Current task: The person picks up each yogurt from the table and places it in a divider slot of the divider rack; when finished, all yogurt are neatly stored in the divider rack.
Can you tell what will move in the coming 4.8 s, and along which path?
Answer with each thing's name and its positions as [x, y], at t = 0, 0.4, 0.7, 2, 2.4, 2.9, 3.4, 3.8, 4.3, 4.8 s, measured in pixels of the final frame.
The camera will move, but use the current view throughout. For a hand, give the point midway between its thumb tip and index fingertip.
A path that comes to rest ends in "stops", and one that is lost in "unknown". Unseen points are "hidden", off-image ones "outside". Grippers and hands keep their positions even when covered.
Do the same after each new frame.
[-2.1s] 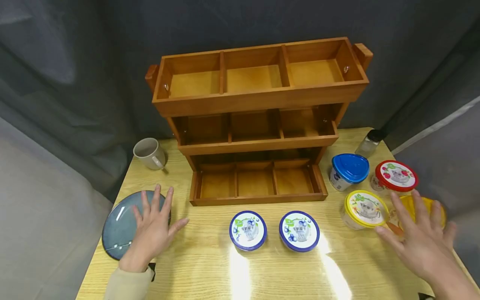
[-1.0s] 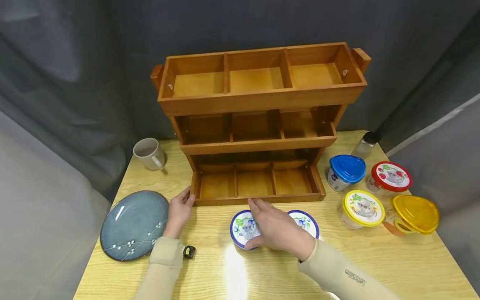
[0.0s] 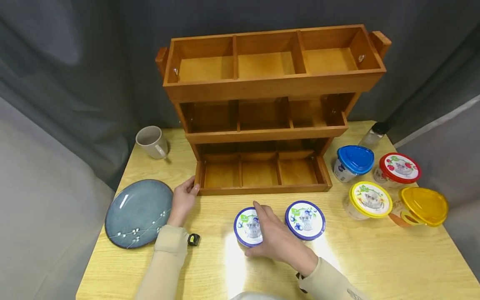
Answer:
round yogurt cup with blue-rimmed lid: [251, 228] [251, 230] [249, 213] [216, 166] [214, 167] [216, 169] stops
right hand: [256, 224] [257, 225] [255, 209] [223, 163] [222, 165] [223, 167] [223, 165] [239, 166] [306, 193] [325, 220]

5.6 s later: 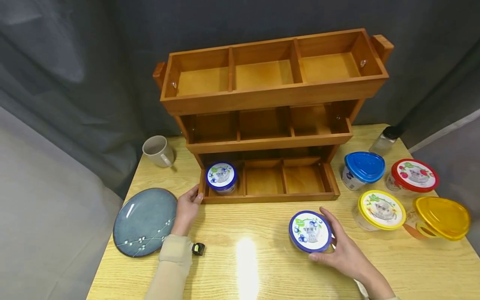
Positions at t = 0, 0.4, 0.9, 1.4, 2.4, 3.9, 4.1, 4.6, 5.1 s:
round yogurt cup with blue-rimmed lid: [310, 232] [309, 232] [308, 233] [305, 229] [279, 182] [263, 175] stops
right hand: [319, 228] [317, 230] [315, 230] [314, 227] [288, 181] [270, 173] stops

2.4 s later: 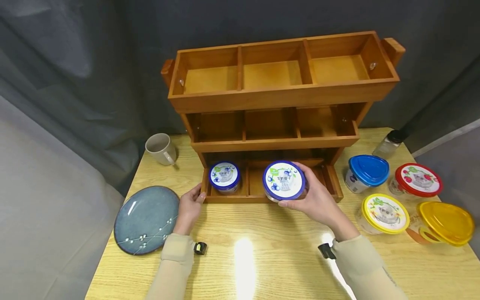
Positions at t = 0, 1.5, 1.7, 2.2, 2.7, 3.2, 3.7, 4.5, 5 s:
round yogurt cup with blue-rimmed lid: [283, 182] [266, 175] stops
right hand: [292, 182] [273, 173] [274, 174] [276, 175] [276, 175] [287, 171] [335, 178] [402, 209] [399, 215]

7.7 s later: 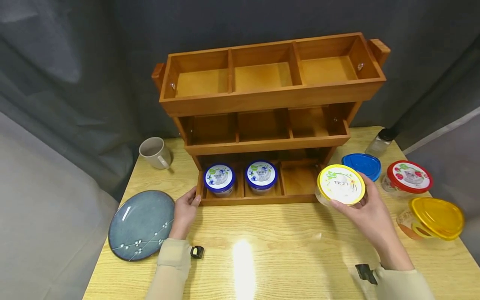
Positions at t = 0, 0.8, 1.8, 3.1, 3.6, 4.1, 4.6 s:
round yogurt cup with yellow-rimmed lid: [339, 187] [319, 174] [305, 176] stops
right hand: [351, 183] [329, 170] [314, 172] [339, 169] [387, 158] [376, 165] [373, 165]

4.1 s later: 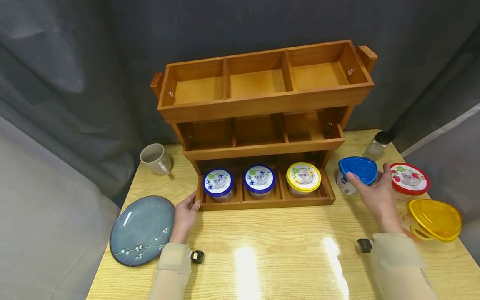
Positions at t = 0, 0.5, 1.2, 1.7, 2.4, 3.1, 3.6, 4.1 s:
tall yogurt cup with solid blue lid: [355, 175] [355, 175] hidden hidden [358, 178] [370, 185] [349, 148] [244, 46]

